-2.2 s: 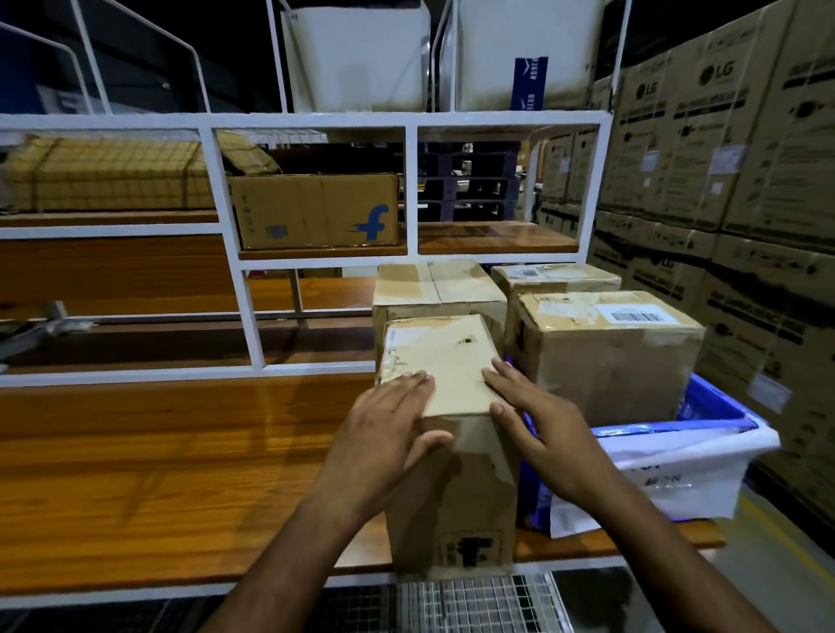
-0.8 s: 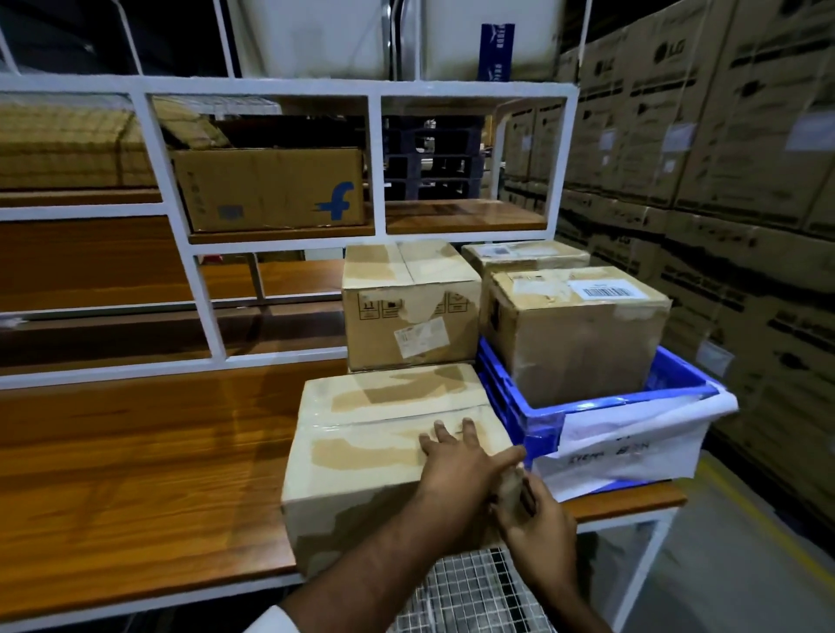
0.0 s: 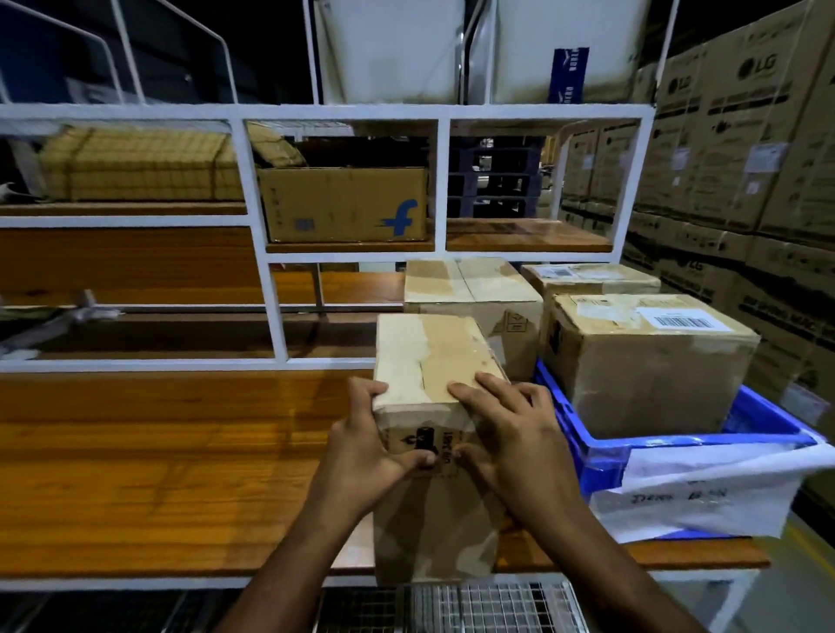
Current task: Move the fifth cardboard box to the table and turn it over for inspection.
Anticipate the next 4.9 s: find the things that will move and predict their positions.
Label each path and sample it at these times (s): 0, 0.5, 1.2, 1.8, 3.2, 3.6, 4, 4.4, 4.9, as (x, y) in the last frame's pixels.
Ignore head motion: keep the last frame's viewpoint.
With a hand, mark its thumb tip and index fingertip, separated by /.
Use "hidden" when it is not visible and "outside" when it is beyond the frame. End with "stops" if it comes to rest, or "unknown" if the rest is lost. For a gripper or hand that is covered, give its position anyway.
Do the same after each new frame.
worn taped cardboard box: (437, 444) (428, 438) (428, 438) (428, 438) (428, 447) (437, 461) (495, 475) (496, 486) (481, 493)
left hand: (436, 451)/(389, 388) (414, 338)/(415, 322) (399, 337)/(403, 324) (408, 358)/(411, 340) (406, 411)/(418, 377) (380, 416)/(406, 418) (387, 366)/(392, 334) (413, 347)/(410, 366) (409, 439)/(394, 413)
right hand: (455, 445)/(458, 381) (419, 344)/(416, 325) (441, 337)/(443, 321) (435, 354)/(432, 339) (452, 415)/(450, 374) (455, 365)/(440, 344) (487, 373)/(507, 385) (516, 363)/(532, 352) (528, 484)/(557, 422)

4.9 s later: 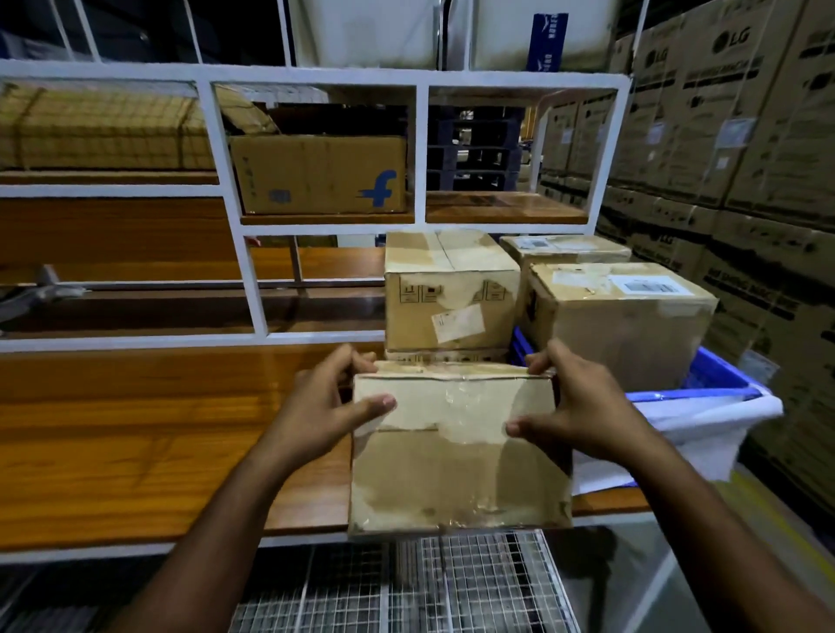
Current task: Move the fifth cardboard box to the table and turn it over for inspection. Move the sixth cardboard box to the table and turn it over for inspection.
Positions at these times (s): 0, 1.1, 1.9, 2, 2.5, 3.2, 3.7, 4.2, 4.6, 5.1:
worn taped cardboard box: (461, 446) (291, 467) (324, 367) (326, 359) stops
left hand: (392, 398)/(376, 375) (215, 547)/(216, 494) (277, 375)/(283, 358) (281, 366)/(288, 352) (283, 365)/(288, 341) (476, 556)/(483, 543) outside outside outside outside
right hand: (503, 436)/(531, 379) (349, 517)/(323, 450) (360, 381)/(352, 350) (363, 372)/(356, 347) (361, 369)/(354, 338) (550, 626)/(552, 609) outside outside outside outside

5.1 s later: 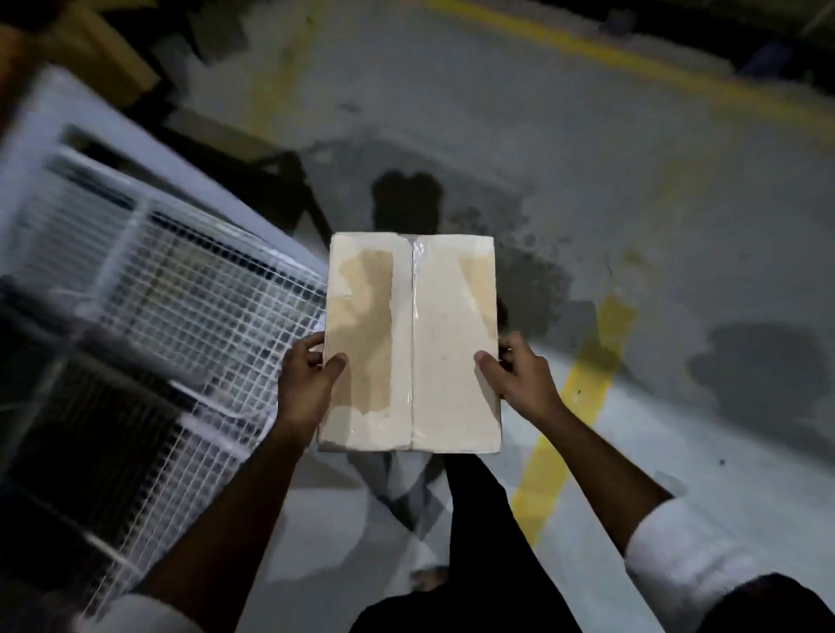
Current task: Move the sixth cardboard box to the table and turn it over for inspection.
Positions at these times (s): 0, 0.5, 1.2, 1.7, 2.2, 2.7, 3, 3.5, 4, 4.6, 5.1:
PICO cardboard box: (412, 342) outside outside outside outside stops
left hand: (342, 355)/(329, 334) outside unknown
right hand: (476, 355)/(494, 358) outside outside outside outside outside outside outside outside outside outside

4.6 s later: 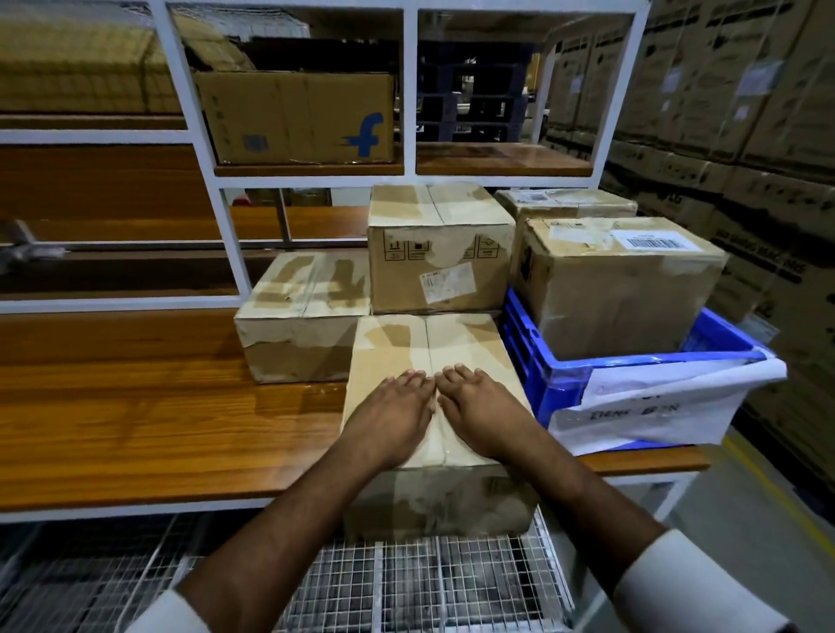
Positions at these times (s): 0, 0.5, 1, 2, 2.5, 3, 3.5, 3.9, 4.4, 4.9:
PICO cardboard box: (437, 426) (437, 426) (437, 426) (474, 405) (489, 406) stops
left hand: (434, 396)/(435, 365) (400, 407)/(403, 375) (405, 426)/(409, 391) (409, 377)/(436, 372) (441, 328)/(442, 302) (457, 292)/(460, 279) (443, 302)/(441, 283) (467, 327)/(466, 306) (452, 341)/(453, 315) (487, 370)/(489, 339)
right hand: (441, 391)/(435, 366) (479, 400)/(475, 373) (470, 430)/(463, 400) (400, 439)/(397, 381) (470, 329)/(476, 300) (457, 296)/(456, 278) (484, 304)/(483, 283) (471, 329)/(463, 312) (506, 341)/(499, 313) (492, 364)/(478, 339)

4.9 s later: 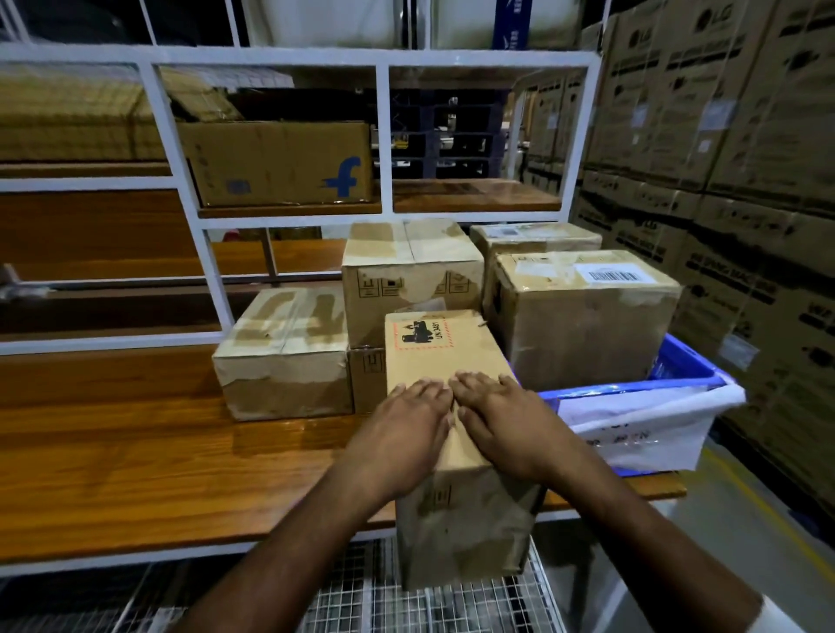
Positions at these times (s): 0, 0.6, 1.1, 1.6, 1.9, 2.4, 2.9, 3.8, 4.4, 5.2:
PICO cardboard box: (459, 444) (455, 447) (375, 442) (395, 455) stops
left hand: (451, 407)/(455, 375) (405, 415)/(406, 377) (342, 380)/(331, 371) (304, 432)/(308, 399) (325, 420)/(332, 393) (388, 382)/(386, 352) (369, 388)/(366, 363) (355, 426)/(351, 399) (394, 454)/(401, 422) (383, 495)/(389, 449)
right hand: (454, 401)/(445, 374) (493, 440)/(490, 403) (335, 484)/(347, 384) (314, 524)/(303, 456) (374, 433)/(390, 395) (390, 377)/(396, 355) (418, 386)/(423, 362) (431, 423)/(432, 393) (407, 455)/(398, 428) (408, 500)/(402, 456)

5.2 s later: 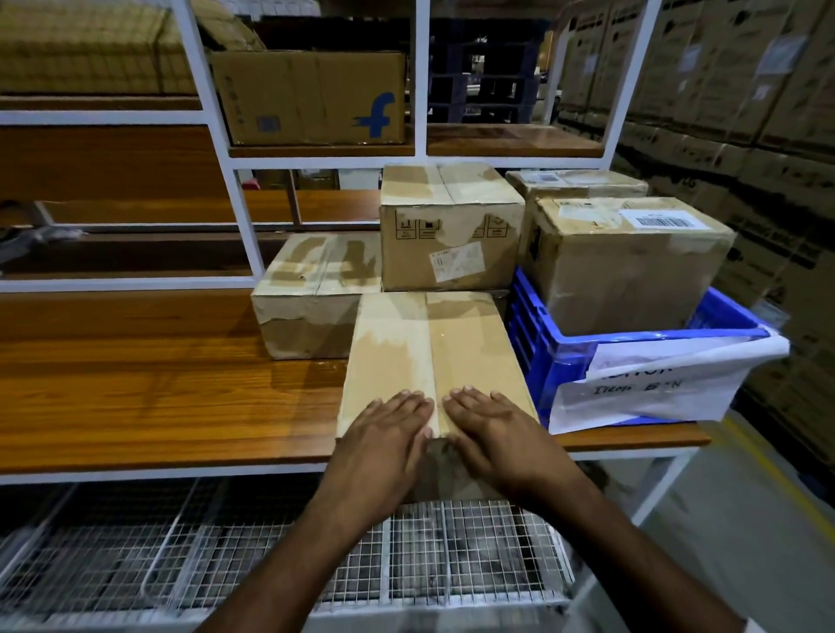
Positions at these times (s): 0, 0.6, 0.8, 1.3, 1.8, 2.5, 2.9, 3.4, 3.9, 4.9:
PICO cardboard box: (437, 395) (440, 399) (440, 377) (425, 373) (420, 378) (413, 380) (413, 380) (413, 380) (413, 380) (432, 368)
left hand: (428, 420)/(432, 381) (367, 405)/(373, 377) (383, 392)/(375, 368) (382, 312)/(408, 316) (383, 290)/(383, 277) (384, 279)/(387, 262) (383, 286)/(392, 281) (386, 313)/(386, 293) (403, 340)/(406, 308) (359, 355)/(357, 324)
right hand: (451, 426)/(442, 388) (487, 450)/(507, 403) (486, 405)/(513, 341) (380, 373)/(379, 310) (402, 293)/(418, 264) (414, 281)/(425, 270) (408, 295)/(409, 274) (428, 310)/(431, 290) (406, 343)/(402, 316) (435, 352)/(451, 294)

